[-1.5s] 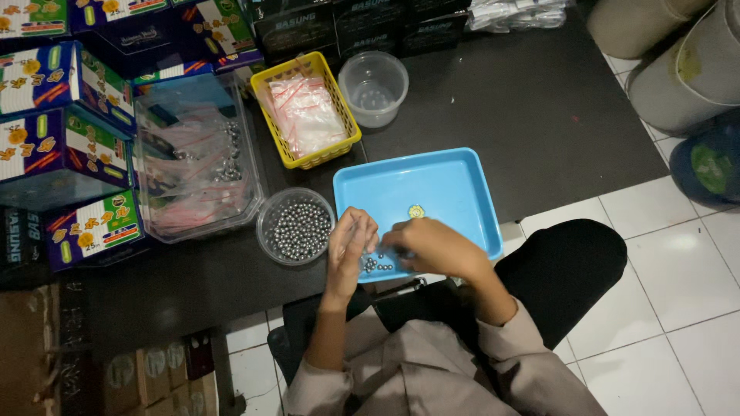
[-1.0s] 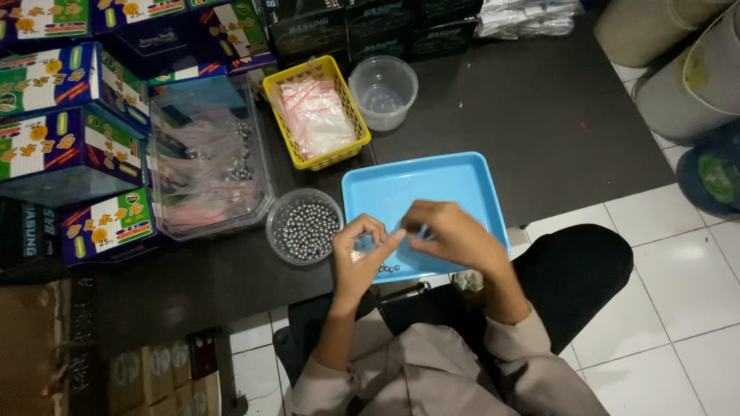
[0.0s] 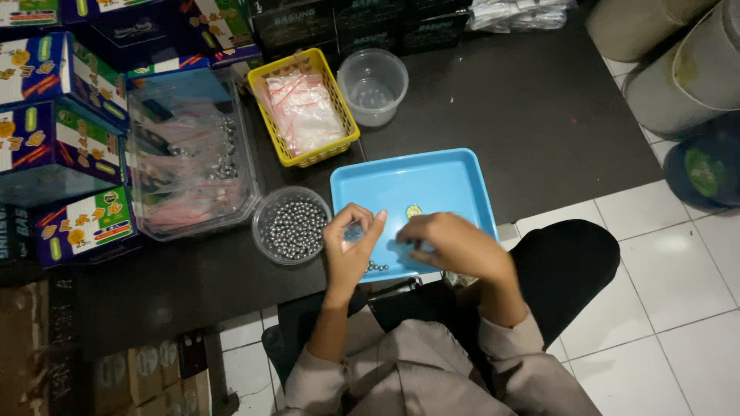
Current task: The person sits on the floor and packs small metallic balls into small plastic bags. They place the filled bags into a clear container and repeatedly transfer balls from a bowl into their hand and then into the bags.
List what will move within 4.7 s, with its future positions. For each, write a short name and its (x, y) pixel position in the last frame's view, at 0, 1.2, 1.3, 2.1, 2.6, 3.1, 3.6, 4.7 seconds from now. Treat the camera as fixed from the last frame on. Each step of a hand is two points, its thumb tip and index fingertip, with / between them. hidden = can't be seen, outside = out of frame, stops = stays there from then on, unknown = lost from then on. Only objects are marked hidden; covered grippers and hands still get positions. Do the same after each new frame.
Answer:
small clear zip bag: (351, 236) (373, 238) (374, 238) (351, 235) (367, 239) (381, 242) (355, 239) (337, 243)
left hand: (386, 214)/(369, 236) (400, 227)/(391, 241) (399, 226)/(391, 240) (383, 209)/(369, 236) (403, 215)/(382, 237) (400, 234)/(391, 244) (392, 216)/(373, 242) (374, 213)/(360, 244)
right hand: (408, 252)/(404, 248) (377, 237)/(377, 239) (379, 238)/(381, 241) (376, 268)/(385, 259) (410, 248)/(409, 246) (392, 241)/(389, 236) (407, 245)/(401, 236) (371, 269)/(374, 265)

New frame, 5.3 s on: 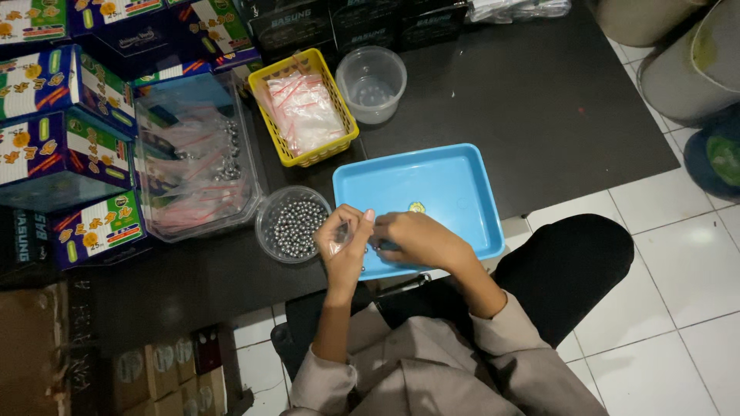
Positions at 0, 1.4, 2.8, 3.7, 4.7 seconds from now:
small clear zip bag: (340, 238) (355, 238) (365, 230) (380, 240) (329, 256)
left hand: (375, 208)/(360, 239) (385, 213)/(370, 241) (394, 208)/(378, 234) (409, 234)/(396, 243) (364, 228)/(347, 259)
right hand: (383, 254)/(382, 246) (397, 219)/(393, 215) (440, 257)/(432, 253) (390, 238)/(389, 244) (374, 259)/(373, 254)

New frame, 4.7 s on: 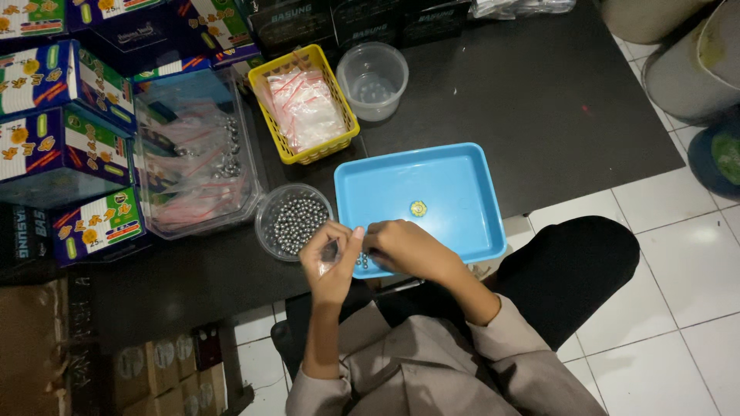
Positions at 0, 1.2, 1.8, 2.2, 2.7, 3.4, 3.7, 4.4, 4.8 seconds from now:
small clear zip bag: (328, 255) (387, 243) (325, 258) (326, 255) (371, 246) (371, 247) (315, 270) (324, 272) (332, 268)
left hand: (363, 227)/(346, 258) (411, 230)/(403, 242) (361, 230)/(347, 261) (361, 228)/(346, 258) (397, 227)/(384, 247) (398, 229)/(385, 248) (350, 243)/(334, 275) (357, 243)/(343, 277) (366, 243)/(350, 274)
right hand: (374, 258)/(373, 253) (391, 235)/(389, 232) (376, 264)/(370, 255) (369, 267)/(369, 263) (402, 238)/(396, 231) (401, 220)/(396, 212) (372, 266)/(367, 253) (374, 265)/(368, 269) (377, 255)/(368, 253)

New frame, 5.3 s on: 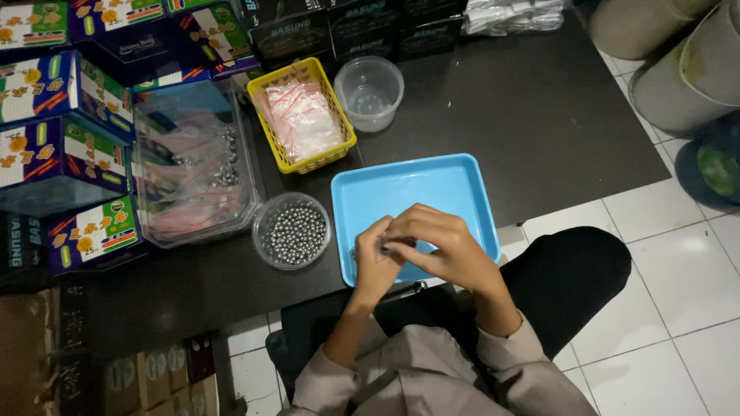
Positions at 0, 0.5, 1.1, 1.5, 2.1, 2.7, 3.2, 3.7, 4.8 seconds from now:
small clear zip bag: (383, 247) (371, 251) (313, 277) (359, 254) (376, 244) (388, 239) (409, 225) stops
left hand: (412, 237)/(403, 247) (398, 232)/(386, 255) (347, 246)/(334, 279) (389, 233)/(374, 257) (405, 235)/(398, 237) (395, 254)/(397, 228) (402, 220)/(403, 215) (408, 221)/(412, 216) (406, 230)/(410, 232)
right hand: (386, 243)/(383, 242) (397, 223)/(395, 209) (355, 258)/(353, 249) (390, 223)/(390, 213) (385, 243)/(382, 229) (407, 232)/(405, 232) (420, 207)/(414, 192) (422, 214)/(420, 199) (421, 224)/(419, 225)

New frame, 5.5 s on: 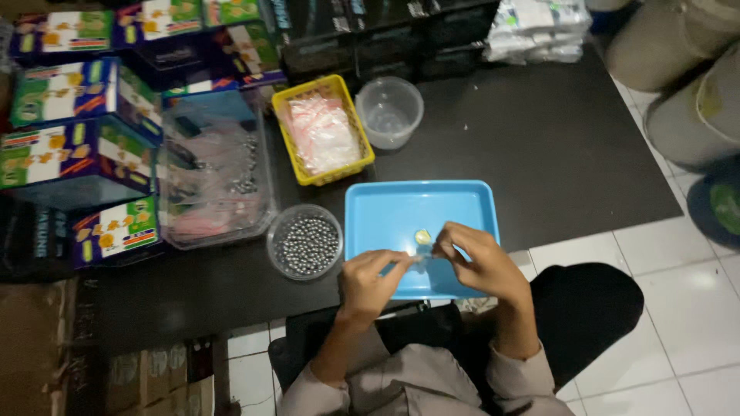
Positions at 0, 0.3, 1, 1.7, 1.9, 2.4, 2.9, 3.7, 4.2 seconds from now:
small clear zip bag: (421, 260) (387, 256) (213, 113) (221, 128) (230, 133) hidden hidden hidden hidden
left hand: (409, 255)/(411, 258) (369, 254)/(380, 246) (216, 149)/(221, 131) (210, 133)/(212, 134) (217, 131)/(216, 128) (213, 184)/(204, 143) (329, 270)/(262, 230) (332, 263)/(270, 228) (329, 257)/(269, 222)
right hand: (438, 245)/(445, 261) (394, 270)/(388, 246) (217, 86)/(227, 87) (242, 115)/(240, 110) (252, 125)/(248, 121) (243, 139)/(235, 132) (319, 255)/(292, 217) (297, 262)/(287, 222) (299, 257)/(299, 228)

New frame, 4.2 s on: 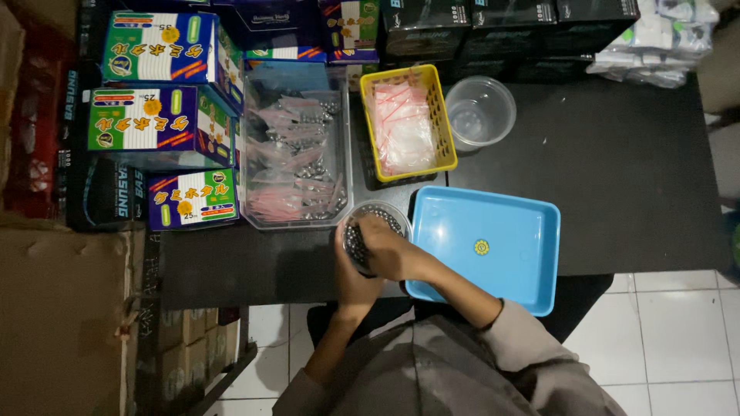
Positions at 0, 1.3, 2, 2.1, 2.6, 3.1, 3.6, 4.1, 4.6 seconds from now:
left hand: (392, 261)/(340, 218) (397, 269)/(342, 230) (398, 266)/(343, 230) (397, 267)/(343, 232) (380, 300)/(336, 262) (344, 275)/(345, 253) (356, 232)/(364, 221) (364, 216)/(374, 210) (353, 216)/(366, 212)
right hand: (358, 252)/(359, 220) (350, 223)/(356, 235) (353, 228)/(367, 246) (354, 227)/(366, 238) (355, 220)/(365, 227) (358, 213)/(361, 227) (352, 236)/(362, 236) (366, 234)/(376, 231) (357, 236)/(371, 234)

